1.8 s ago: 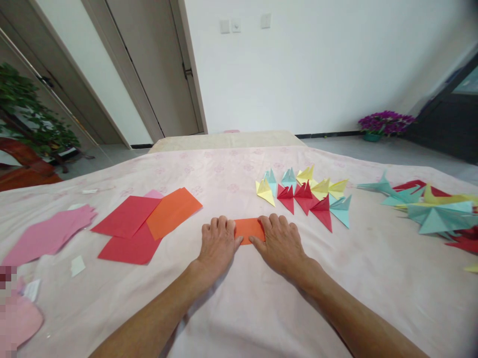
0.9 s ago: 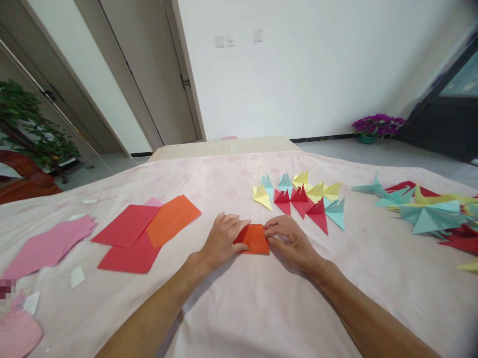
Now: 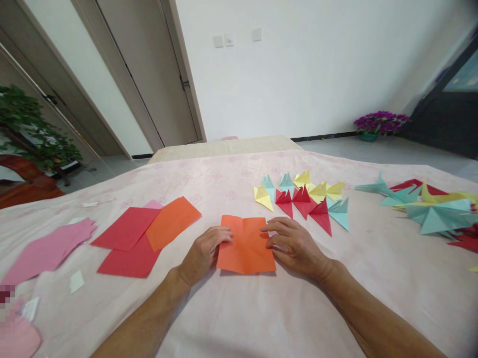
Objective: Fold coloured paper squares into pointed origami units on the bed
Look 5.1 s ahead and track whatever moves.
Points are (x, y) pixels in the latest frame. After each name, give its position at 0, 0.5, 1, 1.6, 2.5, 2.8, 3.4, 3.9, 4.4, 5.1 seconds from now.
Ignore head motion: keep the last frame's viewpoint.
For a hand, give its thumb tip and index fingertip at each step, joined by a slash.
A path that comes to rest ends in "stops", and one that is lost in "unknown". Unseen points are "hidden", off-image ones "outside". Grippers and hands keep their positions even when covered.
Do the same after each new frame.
orange paper square: (246, 245) (249, 235) (247, 236) stops
left hand: (225, 244)/(234, 243) (232, 242)/(232, 242) (229, 234)/(223, 245) (228, 232)/(224, 244) (227, 232)/(223, 242) (226, 232)/(223, 241) (226, 234)/(228, 235) (233, 246)/(234, 233) (233, 245)/(233, 232) (237, 247)/(238, 242)
right hand: (273, 245)/(266, 247) (269, 234)/(267, 236) (270, 232)/(264, 224) (268, 232)/(260, 228) (266, 232)/(260, 228) (266, 231)/(260, 228) (266, 232)/(263, 232) (267, 233)/(262, 234) (266, 235)/(258, 234) (262, 239)/(249, 234)

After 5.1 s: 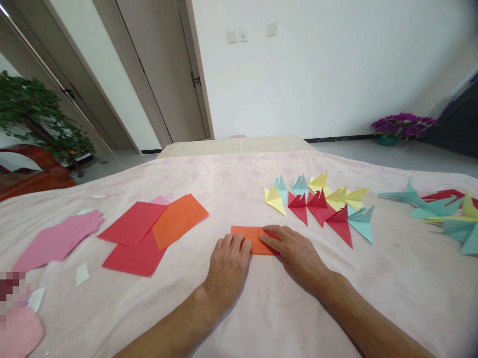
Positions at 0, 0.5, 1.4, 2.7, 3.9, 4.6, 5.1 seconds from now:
orange paper square: (255, 240) (255, 240) (254, 241) (254, 241) (258, 253) (258, 251) (254, 242)
left hand: (246, 252)/(248, 247) (244, 253)/(245, 250) (248, 253)/(244, 241) (255, 243)/(247, 237) (237, 258)/(231, 225) (223, 239)/(229, 235) (233, 233)/(232, 241)
right hand: (274, 246)/(260, 239) (269, 247)/(257, 237) (264, 251)/(252, 243) (260, 243)/(256, 242) (292, 251)/(278, 256) (285, 246)/(273, 238) (283, 243)/(273, 233)

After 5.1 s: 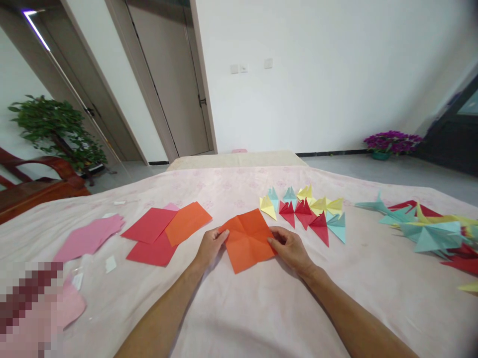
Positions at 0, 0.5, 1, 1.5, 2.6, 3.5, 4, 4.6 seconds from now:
orange paper square: (249, 240) (250, 233) (251, 241) (253, 247) (250, 256) (252, 257) (248, 255) (245, 224)
left hand: (232, 231)/(231, 239) (237, 240)/(238, 234) (239, 243)/(243, 238) (239, 247)/(243, 241) (227, 243)/(232, 244) (246, 264)/(246, 239) (234, 248)/(236, 233) (230, 231)/(225, 244)
right hand: (271, 240)/(264, 233) (269, 238)/(266, 229) (271, 231)/(270, 220) (269, 235)/(267, 224) (273, 248)/(256, 242) (277, 253)/(266, 252) (273, 243)/(268, 246) (276, 249)/(256, 232)

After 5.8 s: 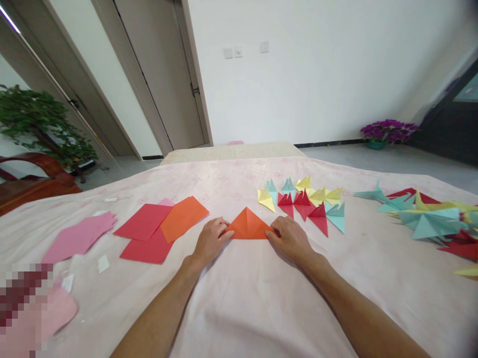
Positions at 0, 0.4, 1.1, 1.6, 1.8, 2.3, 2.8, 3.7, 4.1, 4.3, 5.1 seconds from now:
orange paper square: (248, 226) (249, 226) (248, 225) (245, 226) (250, 238) (251, 245) (252, 254) (253, 257) (249, 259) stops
left hand: (233, 232)/(231, 236) (245, 248)/(256, 238) (234, 248)/(233, 226) (227, 237)/(235, 239) (226, 235)/(234, 238) (224, 240)/(235, 244) (225, 242)/(235, 246) (236, 242)/(241, 232) (234, 238)/(239, 231) stops
right hand: (269, 230)/(276, 238) (270, 230)/(274, 236) (271, 229)/(277, 235) (273, 238)/(259, 234) (277, 233)/(263, 225) (269, 229)/(274, 210) (272, 236)/(267, 218) (265, 238)/(261, 226) (260, 241)/(249, 236) (263, 247)/(246, 237) (260, 253)/(245, 247)

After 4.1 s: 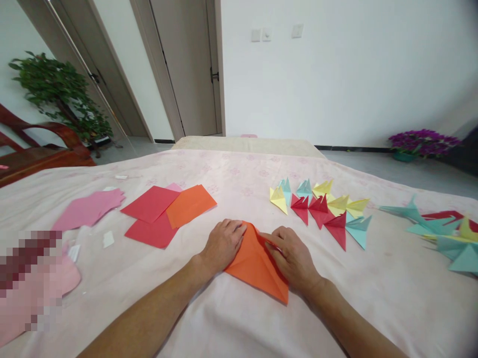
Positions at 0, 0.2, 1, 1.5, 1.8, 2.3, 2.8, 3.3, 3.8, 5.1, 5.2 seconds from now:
left hand: (242, 235)/(248, 228) (242, 234)/(248, 227) (240, 232)/(245, 225) (240, 233)/(248, 222) (239, 233)/(248, 224) (239, 232)/(246, 224) (239, 231)/(245, 223) (241, 229)/(244, 225) (254, 231)/(248, 232) (236, 241)/(229, 223) (235, 248)/(232, 229)
right hand: (271, 243)/(259, 236) (273, 250)/(255, 237) (268, 256)/(253, 247) (268, 256)/(253, 248) (268, 256)/(253, 248) (270, 256)/(254, 247) (273, 252)/(259, 248) (269, 256)/(260, 252) (265, 264)/(259, 254) (280, 255)/(272, 258) (277, 254)/(269, 255)

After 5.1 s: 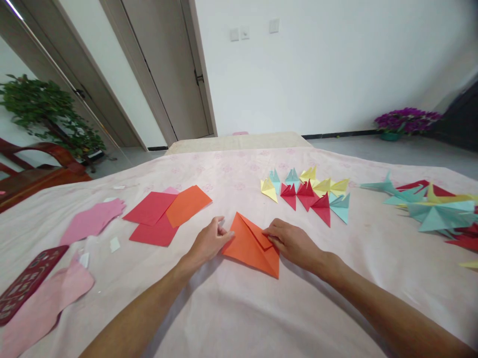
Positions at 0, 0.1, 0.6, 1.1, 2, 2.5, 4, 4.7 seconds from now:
orange paper square: (252, 246) (251, 245) (239, 222) (244, 218) (248, 224) (244, 225) (238, 220) (237, 220)
left hand: (231, 230)/(225, 217) (231, 237)/(227, 221) (241, 208)/(247, 213) (251, 224)/(257, 208) (260, 225)/(259, 211) (252, 218)/(252, 222) (259, 222)/(264, 221) (259, 221)/(260, 222)
right hand: (270, 237)/(265, 241) (268, 237)/(262, 239) (260, 235)/(254, 239) (274, 238)/(265, 235) (279, 244)/(266, 234) (282, 243)/(269, 235) (283, 243)/(269, 231) (285, 246)/(266, 232)

